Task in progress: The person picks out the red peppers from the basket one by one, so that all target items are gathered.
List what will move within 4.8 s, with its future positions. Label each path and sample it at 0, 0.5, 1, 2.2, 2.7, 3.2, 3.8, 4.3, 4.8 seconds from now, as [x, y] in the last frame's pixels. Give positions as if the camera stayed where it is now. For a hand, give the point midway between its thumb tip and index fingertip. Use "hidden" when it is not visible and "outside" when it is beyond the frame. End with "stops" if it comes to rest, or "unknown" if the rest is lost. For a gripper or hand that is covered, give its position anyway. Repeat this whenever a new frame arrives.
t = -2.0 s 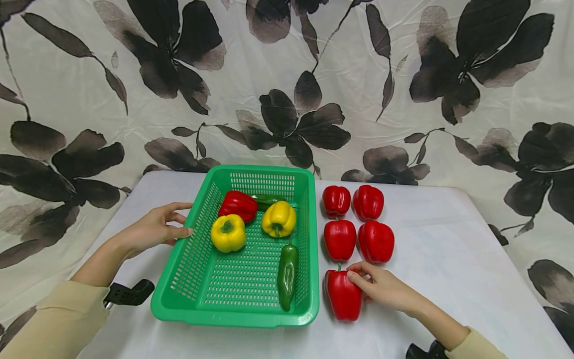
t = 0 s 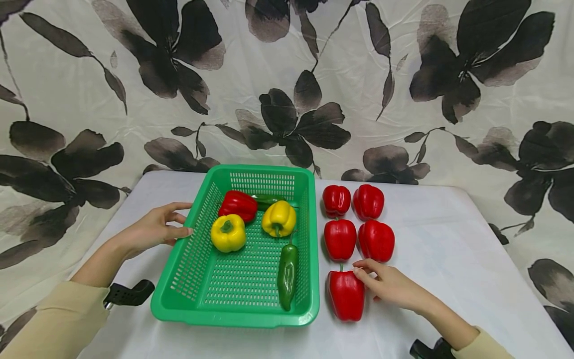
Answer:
right hand: [343, 271] [349, 257] [335, 233] [283, 189] [260, 187] [248, 185] [239, 182] [236, 186] [230, 190]

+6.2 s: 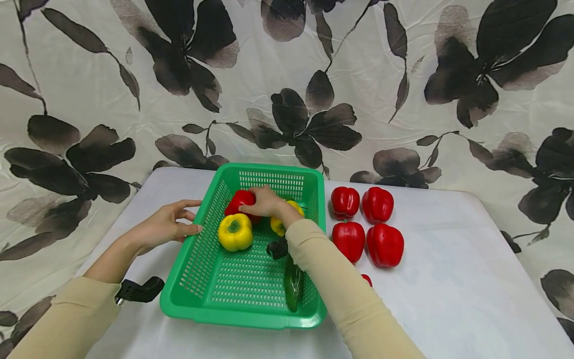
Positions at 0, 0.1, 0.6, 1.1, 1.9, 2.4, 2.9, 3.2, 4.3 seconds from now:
red bell pepper: [244, 205] [244, 205] [244, 199] [249, 194] [253, 193] [273, 198] [296, 199] [315, 201] [381, 246]
right hand: [237, 198] [237, 198] [238, 192] [243, 185] [247, 186] [266, 191] [291, 192] [312, 195] [377, 239]

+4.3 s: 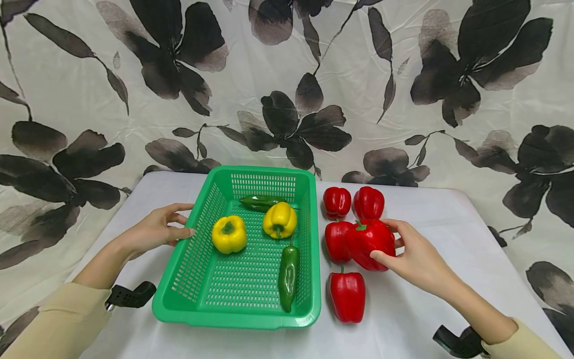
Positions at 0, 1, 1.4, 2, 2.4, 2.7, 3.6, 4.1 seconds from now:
red bell pepper: [371, 244] [396, 282] [393, 294] [390, 296] stops
right hand: [367, 237] [387, 270] [386, 281] stops

